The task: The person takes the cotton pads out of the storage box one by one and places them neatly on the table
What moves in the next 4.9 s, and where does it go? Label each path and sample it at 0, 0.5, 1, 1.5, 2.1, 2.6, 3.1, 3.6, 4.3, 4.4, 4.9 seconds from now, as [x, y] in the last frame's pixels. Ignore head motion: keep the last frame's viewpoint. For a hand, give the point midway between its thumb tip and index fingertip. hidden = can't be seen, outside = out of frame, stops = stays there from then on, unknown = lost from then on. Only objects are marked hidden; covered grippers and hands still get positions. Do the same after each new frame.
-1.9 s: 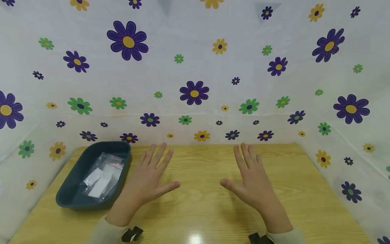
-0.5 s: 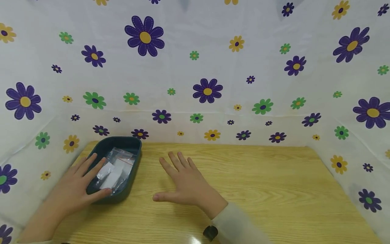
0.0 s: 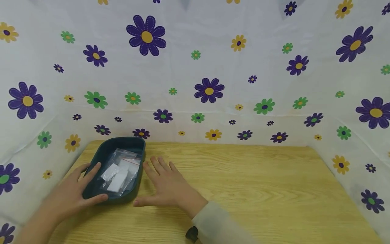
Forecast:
dark teal plastic storage box: [116, 170] [128, 172] [135, 172] [142, 171] [156, 169] [166, 168] [176, 170] [177, 171] [186, 170] stops
left hand: [104, 175] [117, 177] [126, 177] [133, 177] [142, 175] [151, 174] [160, 174] [160, 173] [173, 173] stops
right hand: [137, 176] [135, 177] [140, 178] [151, 174] [159, 173] [168, 173] unknown

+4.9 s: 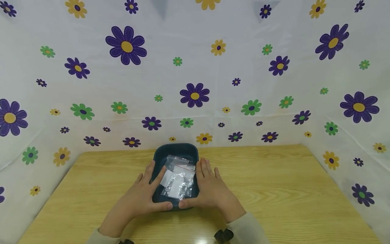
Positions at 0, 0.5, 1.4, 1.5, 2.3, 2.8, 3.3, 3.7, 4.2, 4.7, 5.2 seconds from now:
dark teal plastic storage box: [175, 176] [175, 177] [175, 177] [176, 177] [184, 176] [186, 176] [186, 176] [188, 176] [185, 178] [174, 179] [170, 180]
left hand: [165, 181] [165, 181] [165, 181] [166, 181] [171, 179] [174, 180] [170, 178] unknown

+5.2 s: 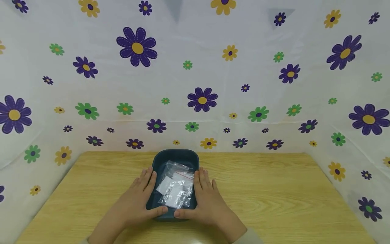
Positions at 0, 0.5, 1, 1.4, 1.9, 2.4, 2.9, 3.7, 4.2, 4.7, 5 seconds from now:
clear zip bag with cotton pad: [179, 190] [179, 190] [177, 190] [173, 190] [172, 190] [167, 193] [164, 195] [164, 193] [175, 180] [192, 178] [200, 172]

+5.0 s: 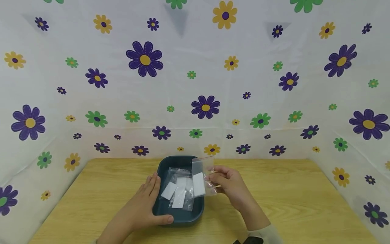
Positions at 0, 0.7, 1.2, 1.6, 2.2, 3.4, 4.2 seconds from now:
clear zip bag with cotton pad: [204, 177] [216, 169] [221, 171] [219, 179] [216, 187] stops
right hand: [202, 169] [214, 163] [217, 165] [214, 171] [214, 177] [218, 179] [205, 174]

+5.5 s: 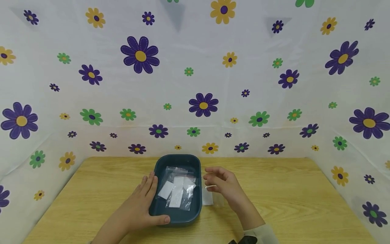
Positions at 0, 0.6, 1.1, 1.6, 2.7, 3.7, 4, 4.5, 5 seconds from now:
pile of bagged cotton pads: [177, 188] [177, 188] [177, 188] [177, 188] [177, 188] [170, 188] [169, 187] [168, 185] [168, 182]
right hand: [199, 170] [196, 170] [193, 167] [183, 158] [179, 170] [178, 172] [176, 173] [167, 177] [166, 178]

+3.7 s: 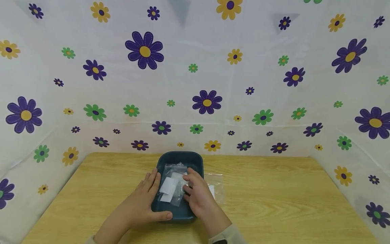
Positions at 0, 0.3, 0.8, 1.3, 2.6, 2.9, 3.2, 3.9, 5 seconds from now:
clear zip bag with cotton pad: hidden hidden hidden hidden [186, 176] [190, 174] [196, 174] [207, 169] [227, 169]
pile of bagged cotton pads: [173, 185] [172, 184] [171, 181] [171, 179] [178, 181] [181, 182] stops
right hand: [181, 169] [178, 170] [170, 174] [168, 175] [183, 169] [187, 169] [193, 165] [203, 157] [222, 157]

